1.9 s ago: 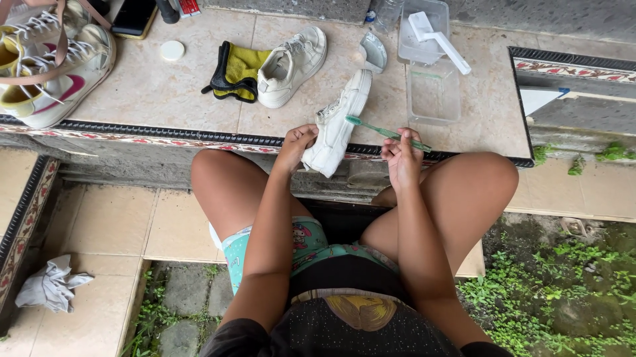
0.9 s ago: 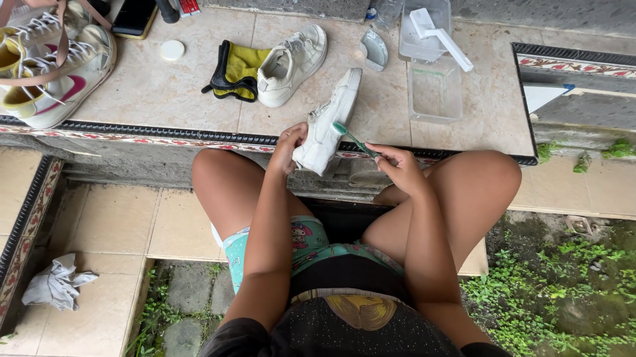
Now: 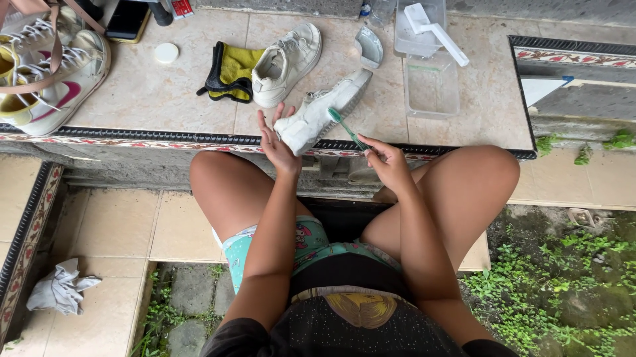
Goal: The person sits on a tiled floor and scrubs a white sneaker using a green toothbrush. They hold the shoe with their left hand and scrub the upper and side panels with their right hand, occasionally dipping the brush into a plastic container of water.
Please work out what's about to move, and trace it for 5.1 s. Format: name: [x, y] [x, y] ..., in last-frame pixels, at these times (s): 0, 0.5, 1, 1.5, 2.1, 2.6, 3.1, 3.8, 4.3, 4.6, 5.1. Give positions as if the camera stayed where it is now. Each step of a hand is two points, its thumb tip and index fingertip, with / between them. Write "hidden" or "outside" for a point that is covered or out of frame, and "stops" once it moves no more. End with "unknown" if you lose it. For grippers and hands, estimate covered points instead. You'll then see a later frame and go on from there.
white sneaker: [322, 113] [326, 108] [338, 104] stops
green toothbrush: [352, 134] [360, 126] [377, 121] [369, 124] [379, 120] [371, 123] [388, 115] [372, 121] [325, 144] [352, 129] [381, 120]
left hand: [261, 132]/[259, 111] [323, 141]/[262, 107] [321, 142]/[295, 103] [313, 143]/[291, 109] [313, 143]/[290, 106] [312, 139]/[286, 102] stops
right hand: [370, 153]/[361, 136] [374, 149]/[368, 132] [386, 141]/[380, 118] [379, 145]/[373, 125] [390, 143]/[385, 124] [378, 147]/[373, 122] [394, 139]/[392, 117] [380, 146]/[375, 124] [340, 163]/[330, 145] [363, 153]/[357, 133] [385, 145]/[386, 122]

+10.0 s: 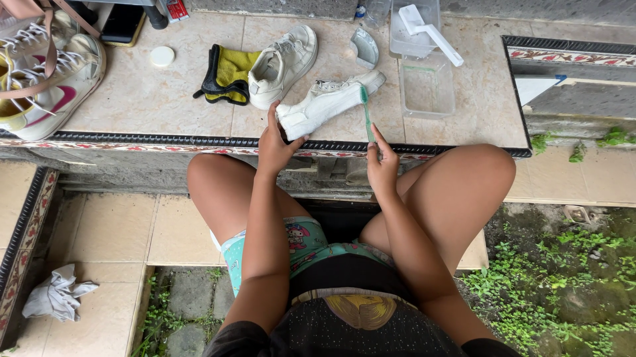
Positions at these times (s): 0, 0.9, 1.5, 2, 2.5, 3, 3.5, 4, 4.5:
green toothbrush: [369, 122] [368, 122] [368, 122] [344, 134] [346, 131] [331, 140] [348, 131] [362, 126] [335, 136]
right hand: [374, 148]/[372, 129] [374, 147]/[372, 125] [373, 147]/[372, 127] [352, 158]/[345, 136] [355, 154]/[349, 134] [345, 160]/[335, 139] [357, 154]/[350, 132] [366, 150]/[365, 128] [347, 158]/[340, 137]

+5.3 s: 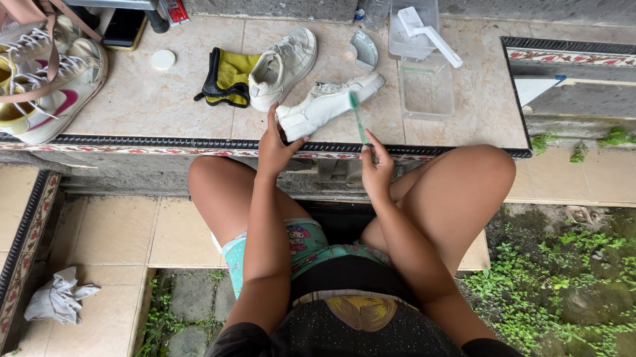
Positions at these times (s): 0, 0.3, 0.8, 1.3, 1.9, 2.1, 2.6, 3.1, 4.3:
green toothbrush: [362, 127] [345, 134] [370, 124] [333, 139] [384, 119] [389, 119] [366, 124] [368, 123] [344, 136]
right hand: [366, 151]/[367, 131] [353, 156]/[349, 136] [372, 151]/[374, 130] [344, 160]/[338, 140] [385, 146]/[387, 124] [389, 143]/[394, 123] [369, 150]/[369, 128] [371, 151]/[372, 130] [352, 157]/[348, 139]

